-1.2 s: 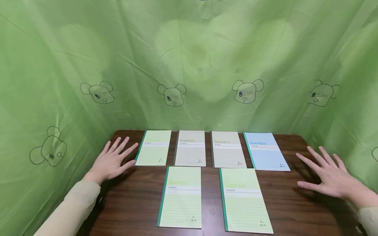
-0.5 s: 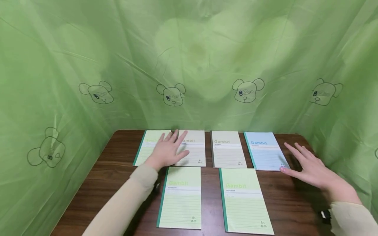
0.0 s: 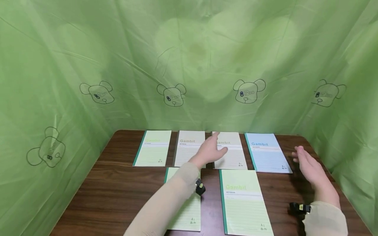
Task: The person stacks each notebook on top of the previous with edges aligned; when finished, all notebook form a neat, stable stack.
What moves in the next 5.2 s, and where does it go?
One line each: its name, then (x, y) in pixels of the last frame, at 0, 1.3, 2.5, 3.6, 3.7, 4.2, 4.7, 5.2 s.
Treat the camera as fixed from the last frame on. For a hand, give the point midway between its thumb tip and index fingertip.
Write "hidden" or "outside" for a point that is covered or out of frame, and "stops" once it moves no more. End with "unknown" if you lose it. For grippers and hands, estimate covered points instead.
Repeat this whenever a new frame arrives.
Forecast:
blue notebook: (268, 153) (268, 152) (272, 153) (237, 140) (235, 140) (230, 145) (229, 148) (229, 149)
left hand: (223, 140) (259, 157) (259, 158) (221, 147) (218, 147) (215, 152) (214, 156) (214, 156)
right hand: (299, 150) (293, 160) (291, 165) (252, 149) (250, 149) (245, 152) (245, 156) (246, 160)

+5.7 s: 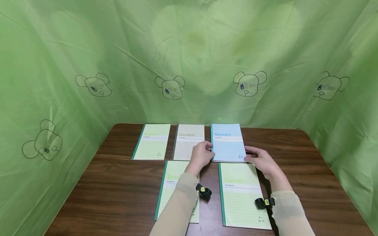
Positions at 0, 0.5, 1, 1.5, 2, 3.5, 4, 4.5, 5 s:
light green notebook: (243, 194) (243, 194) (243, 194) (243, 194) (243, 194) (246, 196) (238, 181) (231, 162) (227, 145)
left hand: (213, 150) (215, 146) (217, 145) (211, 163) (217, 176) (223, 180) (217, 167) (210, 151) (207, 137)
right hand: (244, 153) (248, 147) (249, 151) (258, 166) (262, 177) (258, 181) (255, 172) (250, 156) (247, 139)

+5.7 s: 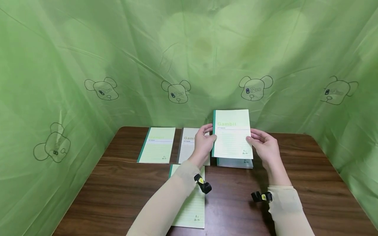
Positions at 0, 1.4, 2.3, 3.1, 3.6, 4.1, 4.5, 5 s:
light green notebook: (232, 134) (234, 142) (234, 144) stops
left hand: (214, 131) (217, 139) (215, 141) (217, 144) (218, 144) (208, 146) (192, 153) (165, 159)
right hand: (249, 133) (248, 144) (248, 146) (248, 148) (248, 148) (249, 141) (243, 148) (232, 168)

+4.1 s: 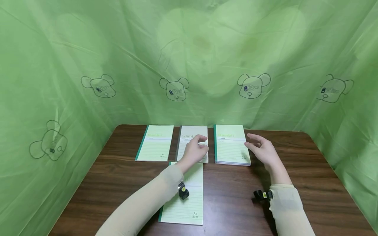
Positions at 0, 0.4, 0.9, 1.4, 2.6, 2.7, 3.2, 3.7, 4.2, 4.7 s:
light green notebook: (187, 198) (187, 198) (187, 198) (187, 198) (171, 195) (172, 195) (174, 194) (178, 187) (182, 177) (191, 158)
left hand: (206, 144) (190, 151) (163, 156) (158, 172) (167, 183) (168, 184) (168, 181) (167, 174) (171, 162) (177, 145)
right hand: (247, 139) (241, 146) (230, 165) (219, 177) (201, 184) (201, 184) (202, 185) (202, 181) (205, 169) (212, 152)

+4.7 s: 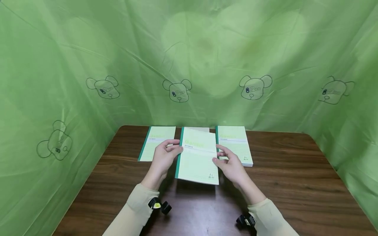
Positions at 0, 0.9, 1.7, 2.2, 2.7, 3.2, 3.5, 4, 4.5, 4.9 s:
light green notebook: (197, 155) (213, 135) (224, 134) (232, 136) (234, 140) stops
left hand: (180, 145) (196, 130) (206, 134) (215, 139) (218, 142) (217, 146) (217, 147) (216, 147) (217, 146) (215, 140)
right hand: (214, 152) (229, 134) (240, 132) (247, 134) (249, 138) (248, 141) (250, 144) (249, 147) (249, 146) (246, 139)

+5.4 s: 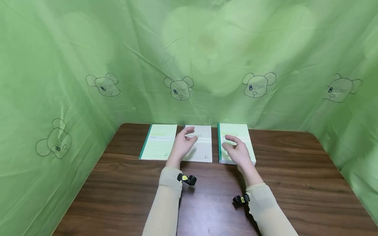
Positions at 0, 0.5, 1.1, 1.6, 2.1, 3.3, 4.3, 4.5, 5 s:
gray notebook: (200, 144) (200, 144) (195, 142) (196, 142) (193, 140) (208, 136) (232, 137) (235, 138) (236, 140)
left hand: (195, 132) (180, 134) (182, 140) (183, 139) (176, 137) (192, 139) (217, 141) (219, 144) (220, 147)
right hand: (224, 140) (213, 140) (210, 143) (209, 144) (209, 143) (223, 142) (249, 142) (251, 143) (251, 146)

